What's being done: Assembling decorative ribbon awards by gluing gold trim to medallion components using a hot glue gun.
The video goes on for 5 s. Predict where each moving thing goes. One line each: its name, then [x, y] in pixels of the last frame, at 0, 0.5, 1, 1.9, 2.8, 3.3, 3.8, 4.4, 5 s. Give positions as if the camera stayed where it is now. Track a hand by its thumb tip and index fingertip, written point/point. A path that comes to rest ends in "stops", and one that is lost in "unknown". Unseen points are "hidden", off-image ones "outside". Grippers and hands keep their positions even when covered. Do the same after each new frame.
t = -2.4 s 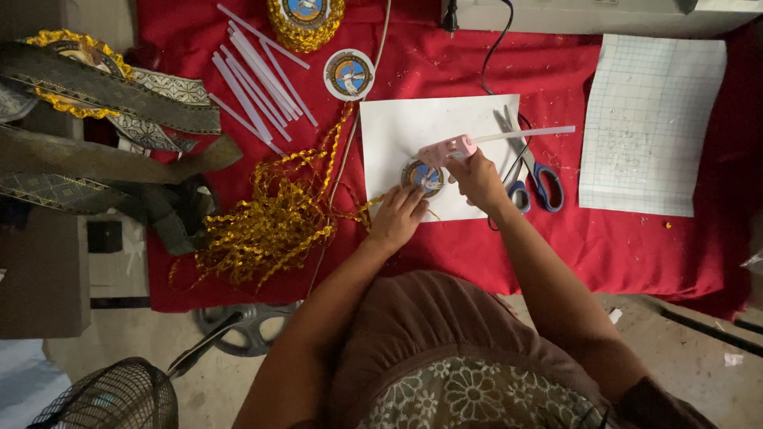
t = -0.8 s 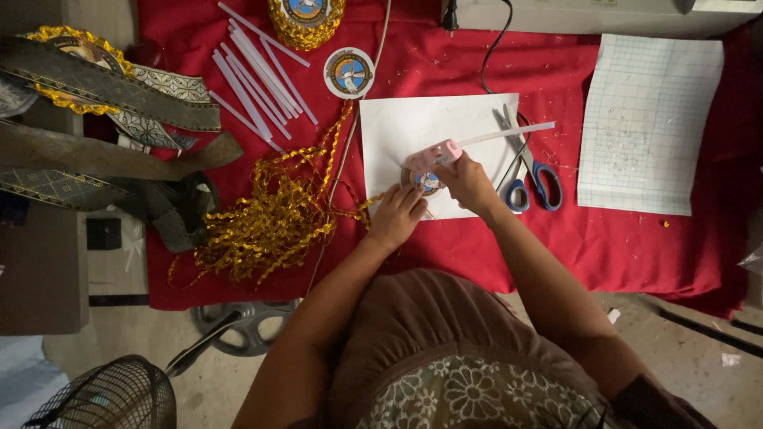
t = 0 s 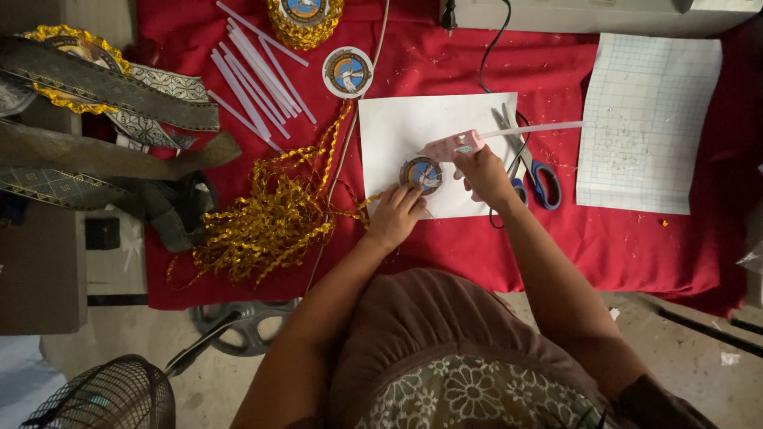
pink hot glue gun: [454, 145] [455, 144] [462, 144] [581, 161] [636, 194] stops
gold trim strand: [362, 206] [362, 206] [362, 206] [362, 206] [397, 195] [392, 188] [399, 161] [421, 148] [418, 159]
left hand: [422, 209]/[421, 201] [421, 208]/[420, 200] [421, 208]/[419, 200] [424, 199]/[425, 193] [406, 208]/[404, 200] [400, 197]/[398, 197] [396, 168]/[395, 165] [412, 145]/[410, 147] [412, 155]/[411, 157]
right hand: [456, 153]/[458, 162] [455, 154]/[460, 157] [459, 155]/[463, 156] [577, 166]/[561, 163] [464, 199]/[481, 175] [424, 203]/[445, 167] [435, 188]/[450, 160] [444, 150]/[437, 144] [437, 157]/[438, 153]

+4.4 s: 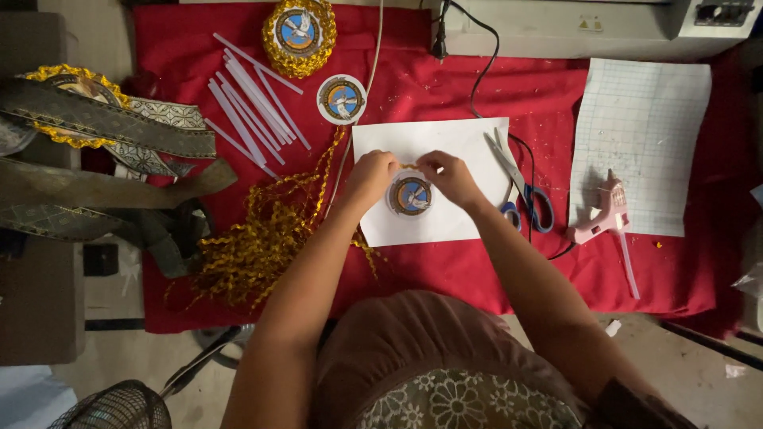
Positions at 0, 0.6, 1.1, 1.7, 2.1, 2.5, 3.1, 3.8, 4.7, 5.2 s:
gold trim strand: [405, 166] [404, 176] [403, 176] [402, 177] [401, 177] [402, 173] [397, 173] stops
left hand: [394, 164]/[393, 166] [395, 173]/[395, 175] [394, 173]/[393, 174] [395, 173]/[391, 173] [394, 174]/[391, 175] [394, 172]/[391, 172] [389, 171]/[386, 171] [383, 173]/[381, 174] stops
right hand: [425, 168]/[419, 163] [419, 175]/[421, 171] [419, 176]/[420, 172] [419, 181]/[413, 175] [419, 187]/[409, 176] [418, 185]/[409, 174] [412, 192]/[398, 174] [410, 189]/[401, 172] [407, 195]/[393, 174] [405, 200]/[386, 174]

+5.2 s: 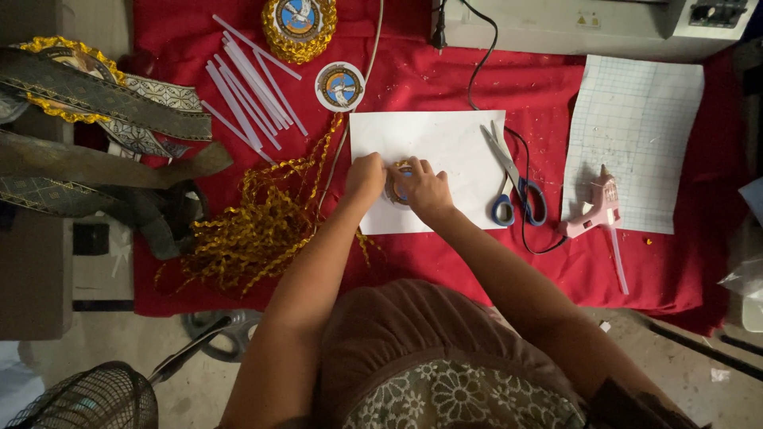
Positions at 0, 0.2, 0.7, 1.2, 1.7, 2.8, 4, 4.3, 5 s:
right hand: [407, 193]/[389, 166] [408, 189]/[392, 166] [413, 192]/[401, 164] [411, 193]/[394, 168] [417, 184]/[408, 160] [425, 198]/[421, 178] [428, 196]/[422, 177] [435, 170]/[430, 164] [420, 152]/[409, 168]

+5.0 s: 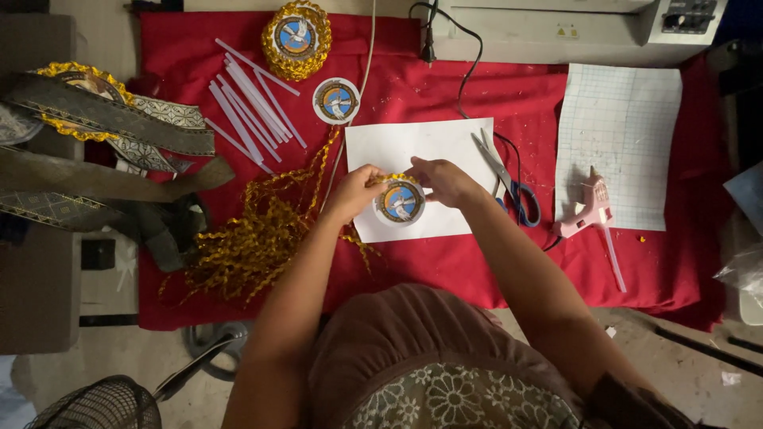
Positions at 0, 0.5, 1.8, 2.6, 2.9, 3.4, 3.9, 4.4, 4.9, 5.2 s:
round dove medallion: [401, 201] [398, 197] [418, 193] [419, 172] [405, 182] [415, 190] [407, 180] [406, 182] [413, 181] [412, 175]
gold trim strand: [393, 178] [395, 174] [408, 171] [407, 150] [391, 162] [394, 183] [387, 189] [391, 198] [396, 194] [391, 183]
left hand: [386, 185]/[386, 176] [384, 182]/[383, 173] [404, 177]/[401, 177] [395, 164]/[392, 165] [383, 176]/[383, 179] [394, 207]/[391, 197] [390, 222]/[392, 200] [390, 221]/[387, 217] [409, 212]/[402, 214] [389, 198]/[384, 202]
right hand: [416, 160]/[405, 176] [448, 154]/[445, 160] [419, 168]/[416, 170] [434, 148]/[428, 149] [426, 177]/[421, 174] [430, 177]/[426, 166] [409, 157]/[407, 152] [409, 159]/[406, 155] [422, 160]/[417, 154] [401, 211]/[384, 187]

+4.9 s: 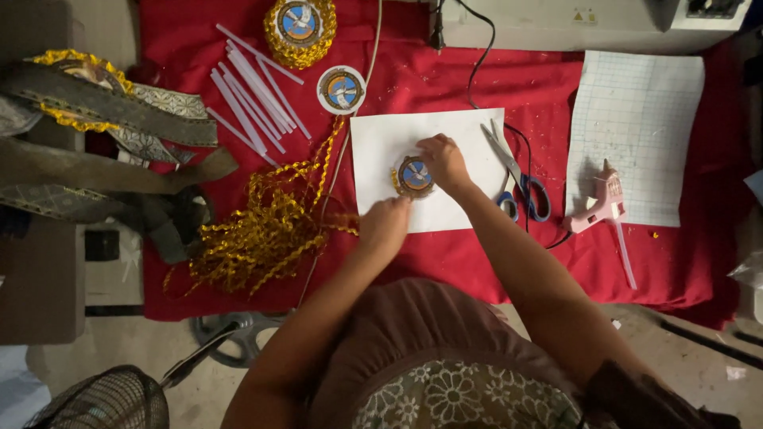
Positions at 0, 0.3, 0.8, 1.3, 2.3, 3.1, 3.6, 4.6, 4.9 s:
pink hot glue gun: [608, 199] [608, 199] [608, 199] [608, 199] [608, 199] [614, 205] [628, 187] [473, 197] [444, 192]
gold trim strand: [397, 188] [392, 178] [364, 197] [392, 194] [388, 185] stops
left hand: [410, 207]/[403, 209] [390, 193]/[385, 196] [324, 216]/[319, 219] [377, 223]/[378, 221] [392, 205]/[387, 201] [392, 194]/[395, 185] [402, 201]/[398, 196] [394, 179]/[391, 174] [393, 180]/[388, 176]
right hand: [424, 153]/[419, 147] [401, 206]/[385, 182] [400, 189]/[400, 186] [406, 189]/[403, 183] [423, 203]/[426, 197] [593, 219]/[596, 232] [593, 204]/[607, 208] [461, 219]/[456, 218] [437, 210]/[441, 209]

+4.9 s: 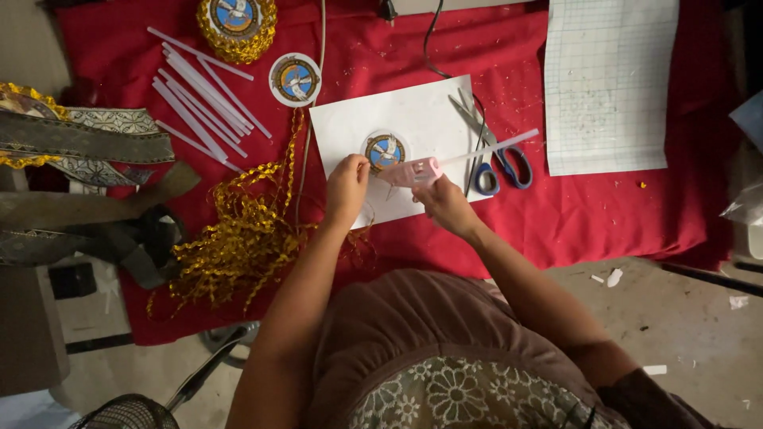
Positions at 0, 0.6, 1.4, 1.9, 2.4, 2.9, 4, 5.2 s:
pink hot glue gun: [414, 174] [400, 167] [398, 165] [397, 167] [398, 169] [402, 170] [408, 173] [415, 174]
right hand: [417, 190]/[421, 187] [405, 182]/[414, 180] [403, 179]/[413, 182] [404, 180]/[414, 179] [406, 182]/[417, 184] [408, 183]/[419, 186] [414, 185]/[424, 189] [421, 185]/[432, 191]

